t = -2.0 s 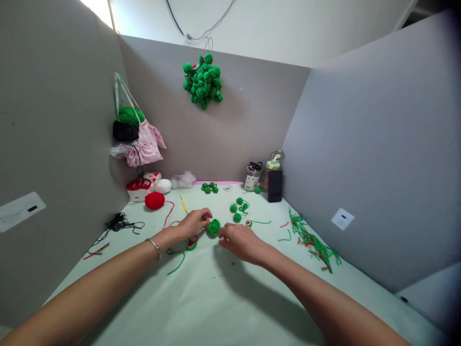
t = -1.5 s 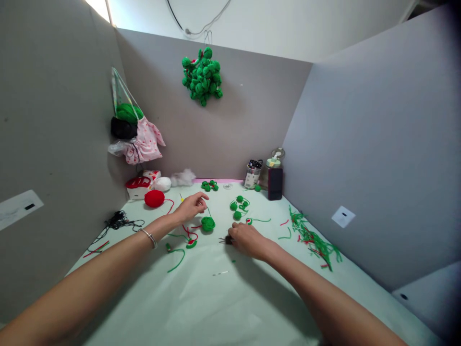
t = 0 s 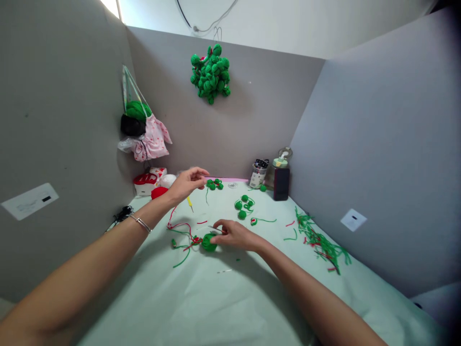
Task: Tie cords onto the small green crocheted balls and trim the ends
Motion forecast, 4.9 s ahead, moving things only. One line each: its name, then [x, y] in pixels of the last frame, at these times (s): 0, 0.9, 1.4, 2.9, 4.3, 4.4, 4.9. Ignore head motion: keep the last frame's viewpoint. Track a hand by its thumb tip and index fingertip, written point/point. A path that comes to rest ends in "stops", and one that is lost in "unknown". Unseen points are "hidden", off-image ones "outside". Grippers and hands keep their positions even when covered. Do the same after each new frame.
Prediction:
green yarn ball: [209, 242] [209, 201] stops
length of green yarn: [207, 193] hidden hidden [216, 231] [220, 232] stops
metal yarn needle: [225, 271] hidden hidden [225, 236] hidden hidden hidden
left hand: [209, 181]/[210, 176] [216, 223]/[215, 219] [218, 225]/[222, 215] [217, 235]/[225, 225] [219, 241]/[229, 228] stops
right hand: [212, 241]/[213, 233] [213, 237]/[212, 236] [224, 235]/[225, 246] [228, 237]/[225, 236] [225, 237]/[225, 241] stops

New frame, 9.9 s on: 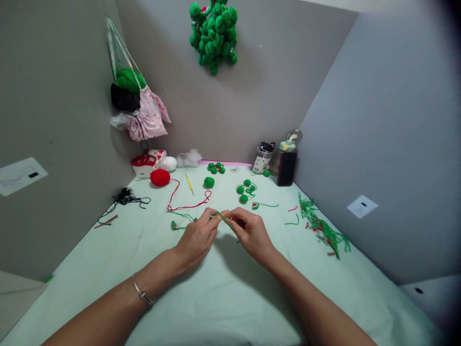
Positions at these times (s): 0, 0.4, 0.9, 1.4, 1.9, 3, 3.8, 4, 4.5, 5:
left hand: [216, 225]/[229, 217] [219, 215]/[229, 223] [217, 221]/[225, 209] [220, 224]/[227, 211] [219, 226]/[230, 215] [222, 223]/[233, 214] [224, 222]/[231, 224] [221, 219]/[228, 223] [217, 224]/[230, 215] [218, 225]/[231, 213]

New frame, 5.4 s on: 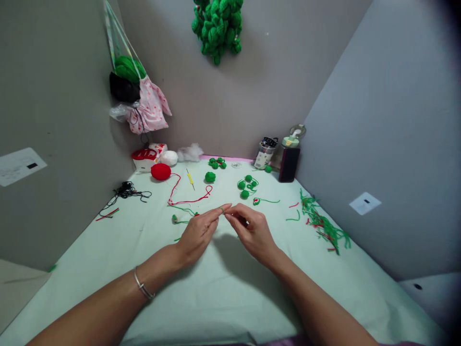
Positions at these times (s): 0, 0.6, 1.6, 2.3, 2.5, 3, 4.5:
left hand: [219, 219]/[232, 205] [218, 221]/[232, 208] [220, 219]/[232, 207] [219, 218]/[231, 205] [219, 218]/[232, 205] [220, 219]/[233, 208] [220, 212]/[219, 212]

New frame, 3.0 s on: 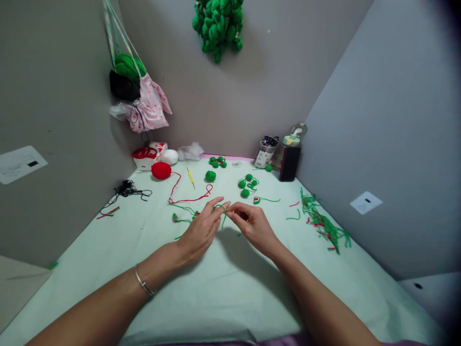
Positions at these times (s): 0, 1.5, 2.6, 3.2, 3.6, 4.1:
length of green yarn: [224, 212] [221, 208] [223, 204] [230, 201] [237, 201] [219, 234]
left hand: [220, 218]/[232, 207] [220, 210]/[219, 210] [222, 212]/[217, 217] [220, 216]/[216, 220] [219, 218]/[220, 211] [228, 219]/[229, 228]
right hand: [228, 213]/[224, 217] [227, 214]/[224, 218] [234, 209]/[230, 214] [243, 196]/[244, 200] [243, 197]/[244, 199] [234, 205]/[235, 208]

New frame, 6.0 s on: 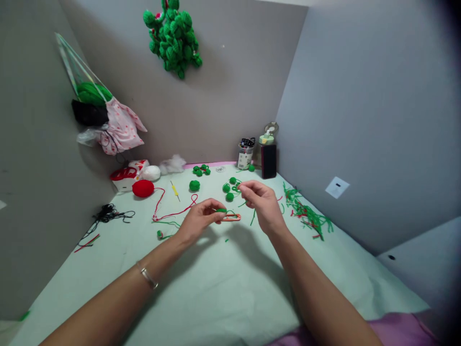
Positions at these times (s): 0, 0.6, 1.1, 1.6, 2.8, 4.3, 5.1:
length of green yarn: [254, 216] [220, 234] [222, 235] [220, 239] [200, 220] [201, 226] [208, 227]
metal yarn needle: hidden [212, 219] [211, 222] [210, 225] hidden [199, 217] [207, 206]
small green crocheted ball with red and white trim: [221, 211] [207, 225] [206, 227] [208, 230] [200, 225] stops
left hand: [227, 214]/[226, 211] [204, 223]/[208, 222] [203, 223]/[208, 224] [205, 228]/[210, 229] [201, 221]/[200, 222] [202, 227]/[199, 225] [200, 221]/[201, 221]
right hand: [240, 187]/[239, 190] [216, 216]/[207, 221] [220, 215]/[212, 221] [218, 219]/[210, 225] [206, 229]/[201, 233] [207, 227]/[199, 225] [215, 215]/[208, 205]

